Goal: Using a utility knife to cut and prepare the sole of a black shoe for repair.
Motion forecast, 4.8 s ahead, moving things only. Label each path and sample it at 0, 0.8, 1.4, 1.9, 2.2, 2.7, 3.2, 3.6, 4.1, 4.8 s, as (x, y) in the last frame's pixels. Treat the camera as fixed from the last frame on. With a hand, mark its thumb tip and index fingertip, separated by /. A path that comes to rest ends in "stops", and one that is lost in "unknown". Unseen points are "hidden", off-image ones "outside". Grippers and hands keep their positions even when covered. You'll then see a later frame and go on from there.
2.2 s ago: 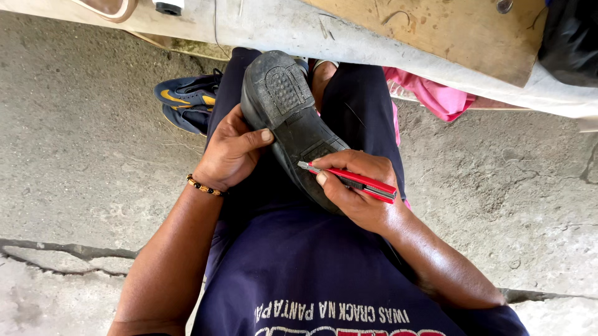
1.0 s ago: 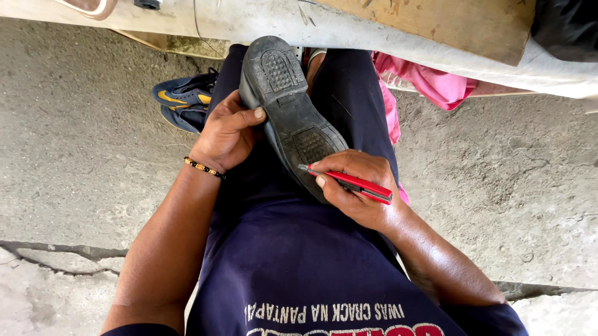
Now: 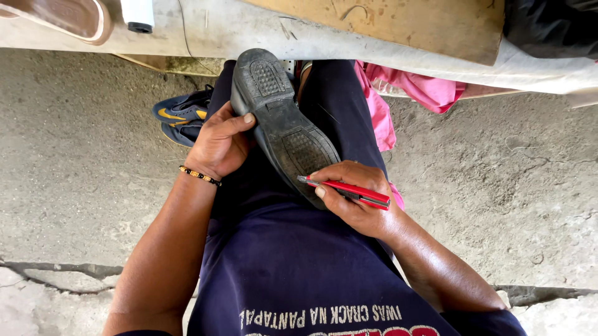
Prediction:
black shoe: (282, 125) (287, 124) (289, 122) (297, 85) (349, 180) (304, 122) (323, 112) (324, 107) (325, 106) (324, 110)
red utility knife: (346, 190) (355, 202) (366, 213) (425, 144) (444, 71) outside (413, 63) (411, 62) (409, 70) (412, 100)
left hand: (260, 118)/(256, 100) (264, 116)/(258, 100) (266, 116)/(262, 99) (273, 116)/(247, 76) (265, 164)/(274, 149) (309, 87)/(297, 43) (331, 88)/(321, 61) (330, 82)/(320, 60) (334, 82)/(323, 58) (330, 87)/(324, 62)
right hand: (317, 186)/(314, 176) (325, 198)/(323, 192) (337, 209)/(334, 204) (423, 125)/(411, 115) (425, 53)/(419, 49) outside (376, 48)/(375, 37) (371, 45)/(371, 33) (374, 54)/(373, 41) (380, 86)/(379, 74)

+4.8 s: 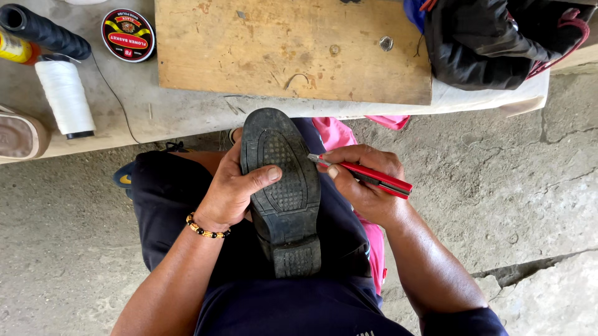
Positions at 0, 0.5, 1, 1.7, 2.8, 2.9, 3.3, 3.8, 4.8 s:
black shoe: (283, 192) (282, 193) (281, 192) (278, 191) (280, 200) (279, 201) (285, 204) (288, 208) (270, 212)
red utility knife: (362, 175) (363, 190) (363, 202) (356, 222) (344, 213) (360, 202) (356, 175) (340, 147) (396, 207)
left hand: (284, 171)/(274, 145) (284, 173)/(272, 145) (281, 172)/(269, 146) (275, 167)/(263, 149) (284, 180)/(270, 153) (284, 183)/(269, 153) (289, 183)/(275, 153) (302, 189)/(285, 153) (243, 169)/(236, 161)
right hand: (330, 165)/(326, 154) (331, 177)/(328, 168) (332, 191)/(329, 182) (330, 208)/(327, 200) (320, 194)/(324, 195) (341, 183)/(342, 184) (331, 180)/(333, 157) (314, 164)/(324, 161) (365, 205)/(356, 185)

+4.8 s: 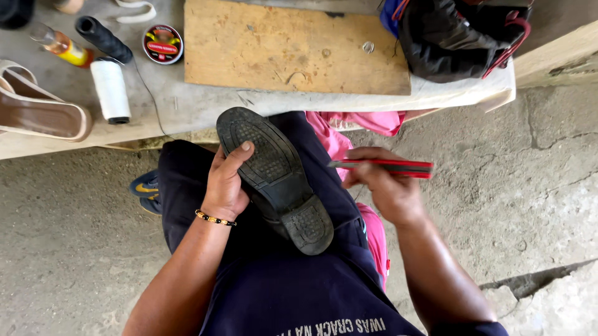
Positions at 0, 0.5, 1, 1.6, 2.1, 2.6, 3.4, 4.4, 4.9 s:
black shoe: (276, 179) (274, 172) (273, 169) (274, 172) (274, 171) (275, 168) (267, 131) (312, 176) (307, 170)
red utility knife: (383, 167) (339, 166) (337, 167) (340, 179) (347, 188) (352, 192) (384, 165) (381, 134) (336, 180)
left hand: (253, 140)/(247, 135) (257, 140)/(248, 134) (257, 139)/(247, 132) (259, 143)/(248, 135) (258, 144)/(248, 135) (260, 142)/(250, 133) (245, 142)/(242, 116) (291, 136)/(270, 108) (294, 135)/(271, 105)
right hand: (357, 166)/(349, 153) (313, 161)/(309, 148) (312, 160)/(309, 151) (316, 170)/(313, 163) (321, 180)/(318, 173) (324, 187)/(321, 182) (379, 149)/(370, 141) (373, 116)/(351, 113) (314, 173)/(313, 161)

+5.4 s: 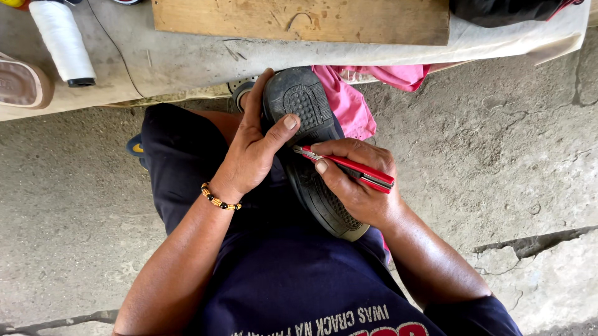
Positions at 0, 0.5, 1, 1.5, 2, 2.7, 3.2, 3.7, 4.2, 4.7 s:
red utility knife: (347, 167) (353, 178) (358, 187) (361, 197) (364, 206) (359, 192) (351, 201) (352, 224) (367, 180) (359, 188)
left hand: (294, 115)/(268, 66) (294, 118)/(272, 69) (297, 121)/(272, 73) (294, 123)/(274, 77) (294, 124)/(274, 79) (293, 123)/(255, 77) (294, 122)/(255, 77) (298, 125)/(258, 84) (288, 114)/(253, 76) (292, 167)/(278, 178)
right hand: (319, 159)/(316, 147) (325, 169)/(323, 158) (332, 177)/(328, 167) (335, 190)/(327, 183) (338, 201)/(332, 192) (333, 186)/(327, 170) (324, 193)/(320, 178) (331, 210)/(327, 198) (351, 173)/(345, 159) (339, 181)/(337, 167)

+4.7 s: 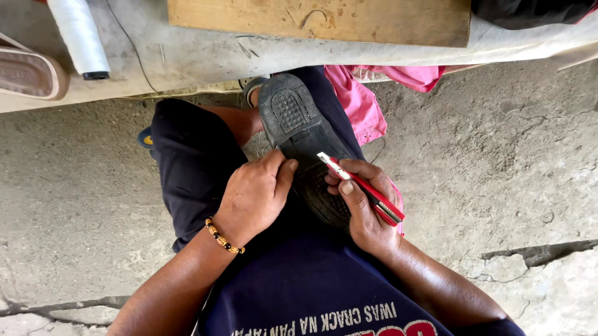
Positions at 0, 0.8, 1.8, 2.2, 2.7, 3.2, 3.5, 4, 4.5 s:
red utility knife: (363, 188) (361, 180) (358, 174) (365, 185) (361, 187) (350, 196) (349, 221) (374, 182) (364, 186)
left hand: (296, 164)/(282, 174) (288, 118)/(267, 72) (295, 122)/(278, 71) (298, 126)/(276, 74) (307, 127)/(277, 76) (308, 128)/(277, 78) (305, 127)/(276, 80) (300, 158)/(273, 170) (297, 221)/(294, 221)
right hand: (343, 180)/(342, 166) (332, 175)/(330, 159) (330, 169)/(328, 161) (340, 180)/(335, 173) (337, 178)/(333, 167) (323, 186)/(321, 172) (330, 206)/(326, 193) (362, 175)/(361, 160) (349, 175)/(345, 164)

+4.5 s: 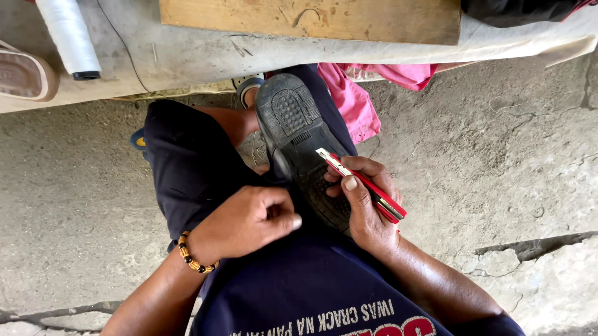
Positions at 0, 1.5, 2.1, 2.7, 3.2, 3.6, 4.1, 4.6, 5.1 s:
black shoe: (305, 149) (312, 148) (314, 149) (310, 151) (309, 155) (304, 142) stops
red utility knife: (363, 185) (359, 193) (344, 214) (377, 182) (378, 171) (388, 150) (392, 152) (382, 147) (363, 138)
left hand: (295, 221)/(293, 221) (291, 139)/(256, 88) (294, 145)/(257, 95) (297, 157)/(244, 97) (277, 100)/(257, 64) (275, 78)/(267, 39) (284, 79)/(270, 45) (292, 81)/(277, 43) (292, 82)/(276, 43)
right hand: (347, 174)/(343, 163) (338, 183)/(333, 172) (319, 201)/(317, 187) (367, 175)/(363, 162) (389, 159)/(356, 150) (356, 143)/(355, 129) (367, 146)/(360, 134) (357, 139)/(353, 127) (334, 126)/(330, 117)

